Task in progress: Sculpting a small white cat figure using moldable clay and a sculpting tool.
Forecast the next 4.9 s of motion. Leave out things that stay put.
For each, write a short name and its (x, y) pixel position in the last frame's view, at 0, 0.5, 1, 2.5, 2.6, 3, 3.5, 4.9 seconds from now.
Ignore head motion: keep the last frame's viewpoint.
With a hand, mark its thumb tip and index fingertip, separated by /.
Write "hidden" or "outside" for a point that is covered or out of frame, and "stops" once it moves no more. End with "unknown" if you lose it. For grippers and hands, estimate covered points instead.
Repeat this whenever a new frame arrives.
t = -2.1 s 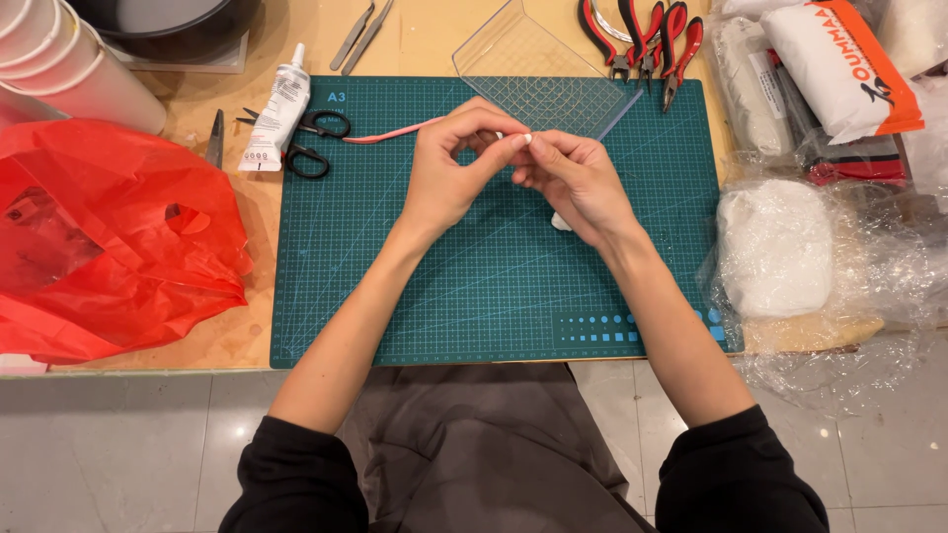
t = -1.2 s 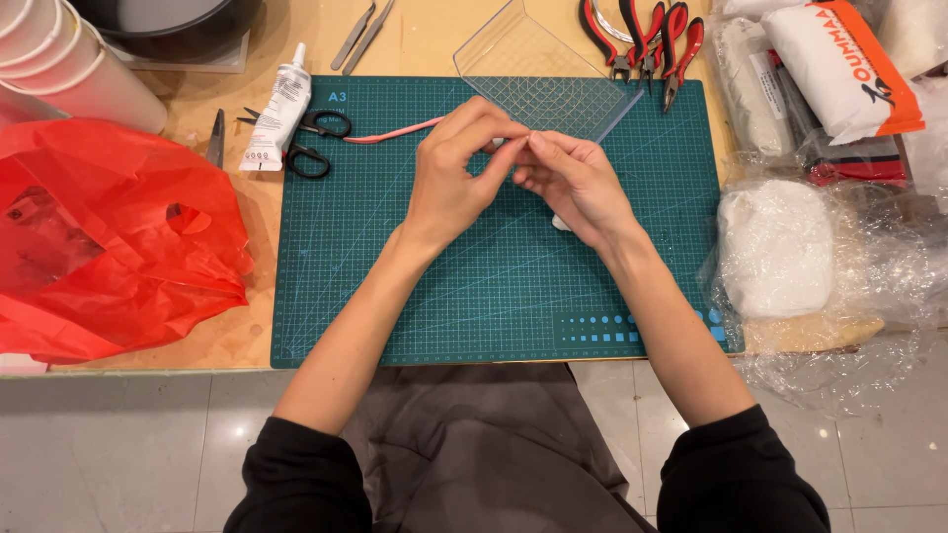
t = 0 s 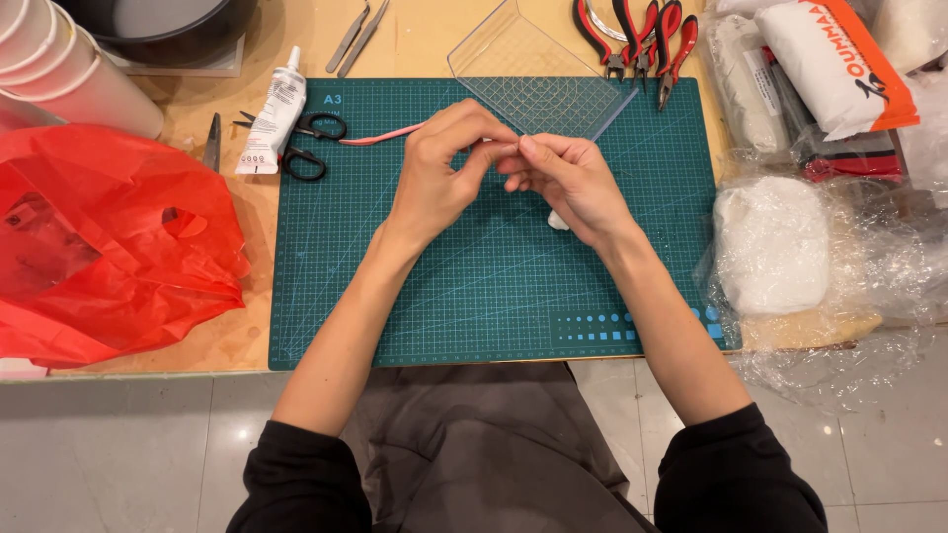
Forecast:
left hand: (502, 144)/(508, 137) (501, 140)/(504, 135) (465, 107)/(471, 99) (508, 139)/(513, 133) (510, 141)/(515, 135) (512, 143)/(515, 138) (510, 137)/(514, 128) (515, 134)/(514, 123)
right hand: (531, 142)/(507, 154) (533, 140)/(507, 150) (533, 136)/(518, 129) (527, 144)/(521, 135) (526, 144)/(522, 137) (526, 145)/(522, 126) (529, 144)/(525, 122) (535, 139)/(520, 130)

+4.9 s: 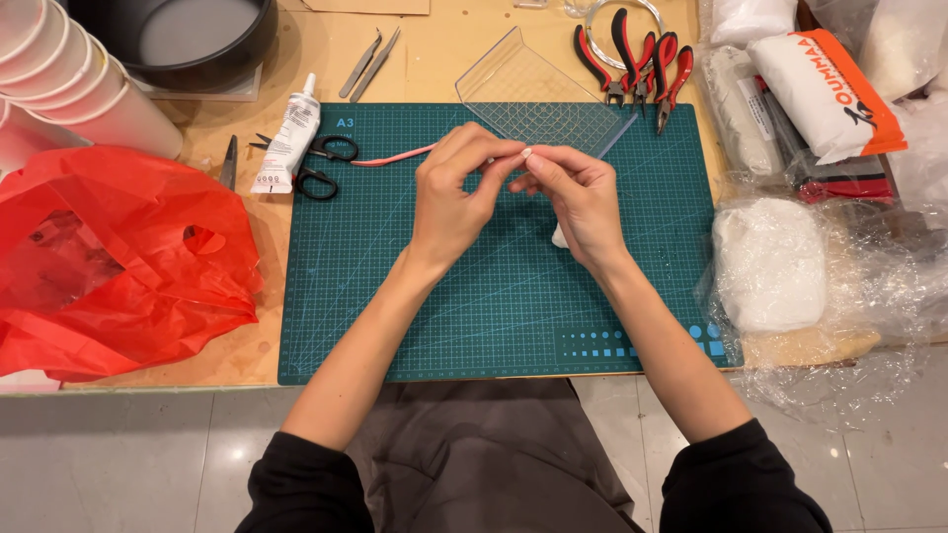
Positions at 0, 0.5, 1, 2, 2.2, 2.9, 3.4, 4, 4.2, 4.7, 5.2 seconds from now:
tiny white clay ear piece: (526, 152) (530, 150) (522, 162) (517, 168) (516, 165) (521, 169) (518, 162) (518, 169) (515, 169) (519, 164) (524, 167)
left hand: (518, 155)/(518, 146) (517, 157)/(514, 146) (513, 168)/(515, 161) (504, 168)/(510, 166) (505, 167)/(511, 166) (508, 169)/(512, 168) (506, 165)/(513, 162) (511, 170)/(509, 167) (514, 174)/(504, 172) (514, 169)/(512, 154) (516, 171)/(517, 156)
right hand: (537, 161)/(523, 152) (539, 156)/(531, 145) (527, 169)/(520, 153) (519, 176)/(513, 154) (522, 176)/(518, 147) (523, 175)/(517, 158) (531, 169)/(525, 147) (531, 171)/(521, 165) (526, 174)/(518, 168) (530, 168)/(519, 161) (533, 167)/(520, 165)

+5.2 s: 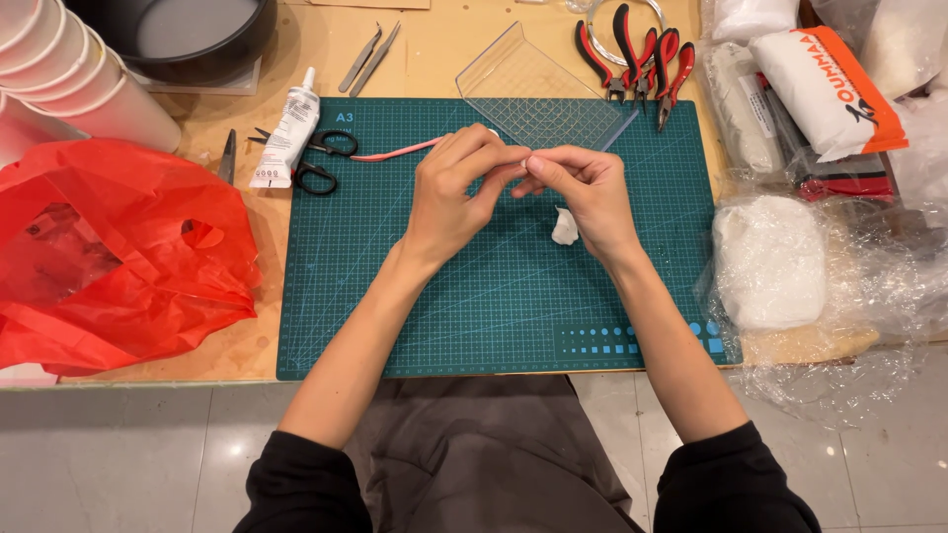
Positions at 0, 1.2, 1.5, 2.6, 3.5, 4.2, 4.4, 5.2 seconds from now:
tiny white clay ear piece: (526, 163) (521, 153) (523, 154) (522, 151) (490, 126) stops
white clay cat figure: (492, 135) (492, 135) (492, 135) (492, 135) (468, 144) stops
left hand: (518, 167)/(520, 152) (515, 162)/(513, 158) (516, 161)/(514, 157) (450, 142)/(443, 107) (490, 151)/(477, 125) stops
right hand: (535, 164)/(522, 161) (531, 164)/(525, 153) (531, 165)/(526, 150) (532, 154)/(524, 145) (497, 125)/(493, 117) (490, 126)/(487, 118) (490, 125)/(486, 115) (491, 160)/(486, 121)

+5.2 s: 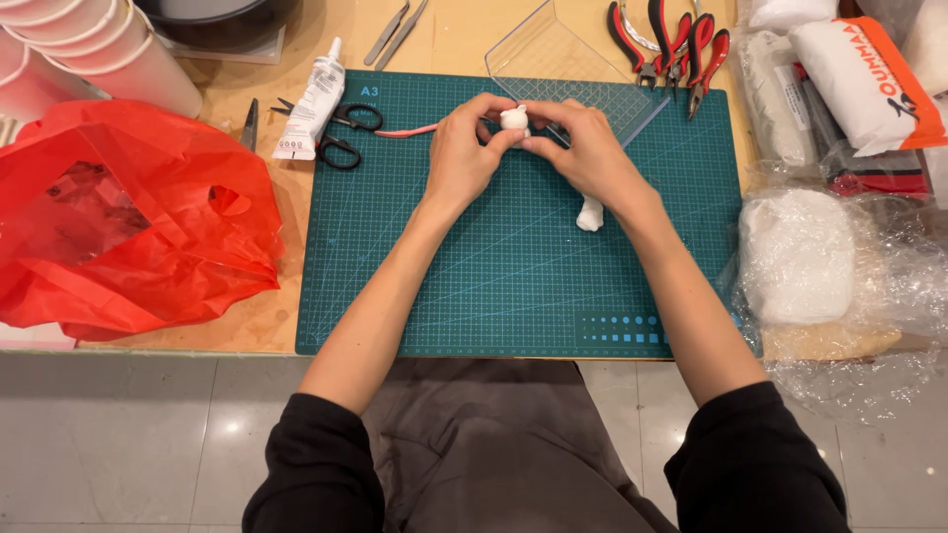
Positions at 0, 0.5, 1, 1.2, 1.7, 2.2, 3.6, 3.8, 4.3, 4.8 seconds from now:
white clay cat figure: (514, 121) (529, 119) (560, 102) (562, 97) (576, 92) (522, 140) (526, 133) stops
left hand: (521, 133)/(511, 108) (508, 138)/(508, 92) (545, 138)/(540, 93) (545, 136)/(537, 89) (560, 133)/(552, 84) (497, 101)/(506, 98) (505, 118)/(509, 114) stops
right hand: (524, 145)/(520, 105) (524, 136)/(527, 108) (551, 122)/(544, 95) (561, 122)/(545, 88) (571, 114)/(556, 83) (541, 139)/(514, 117) (539, 137)/(518, 112) (540, 137)/(520, 111) (537, 137)/(520, 111) (531, 147)/(519, 116)

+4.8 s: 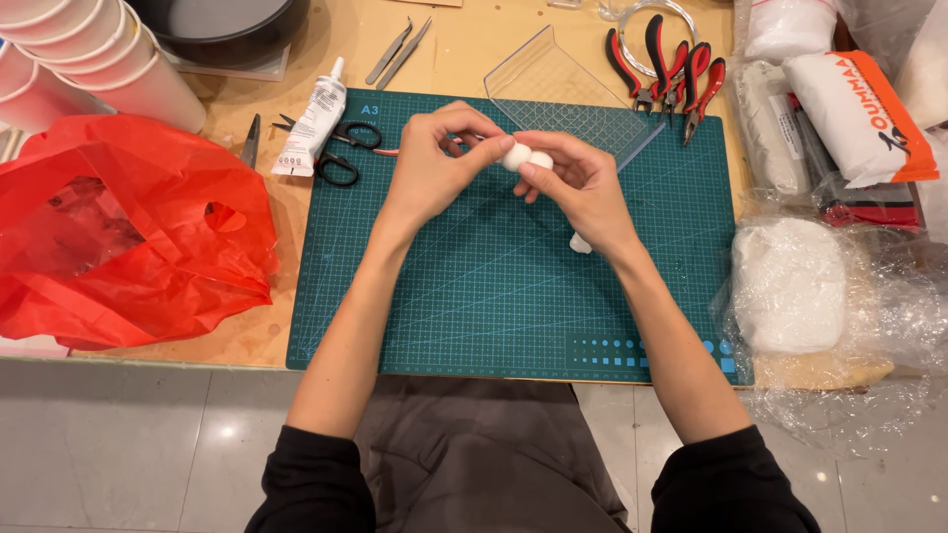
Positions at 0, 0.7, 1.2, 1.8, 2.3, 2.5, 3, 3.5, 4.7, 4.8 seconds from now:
pink sculpting tool: (387, 151) (387, 151) (440, 144) (427, 96) (438, 97) (442, 100) (459, 112) stops
left hand: (504, 139)/(504, 137) (504, 139)/(507, 135) (447, 148)/(439, 132) (442, 95)/(450, 104) (434, 94)/(442, 79) (433, 91)/(445, 84) (456, 100)/(467, 88) stops
right hand: (526, 169)/(515, 139) (524, 166)/(514, 134) (555, 146)/(538, 121) (546, 152)/(530, 131) (542, 151)/(529, 131) (540, 150)/(526, 131) (530, 159)/(522, 137) stops

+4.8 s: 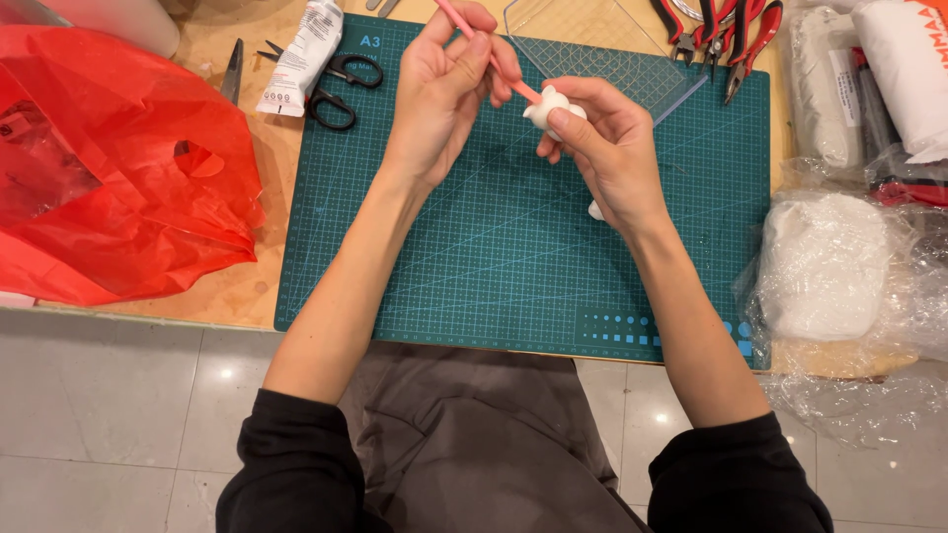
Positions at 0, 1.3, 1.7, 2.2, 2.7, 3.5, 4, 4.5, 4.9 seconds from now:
white clay cat figure: (552, 111) (563, 110) (564, 108) (563, 110) (564, 110) (564, 111) (581, 106) (581, 107) (575, 92)
pink sculpting tool: (486, 49) (478, 44) (479, 43) (475, 43) (477, 42) (477, 40) (489, 74) (488, 71) (473, 84)
left hand: (482, 36)/(493, 26) (490, 39)/(494, 36) (492, 42)/(497, 34) (493, 43)/(498, 37) (494, 42)/(499, 37) (499, 44)/(501, 38) (533, 76)/(527, 76) (533, 74)/(535, 83) (474, 87)/(468, 81)
right hand: (557, 115)/(549, 88) (550, 117)/(560, 87) (550, 116)/(559, 89) (548, 118)/(559, 88) (546, 118)/(560, 87) (545, 118)/(559, 86) (558, 105)/(576, 78) (557, 107)/(576, 80) (578, 106)/(570, 63)

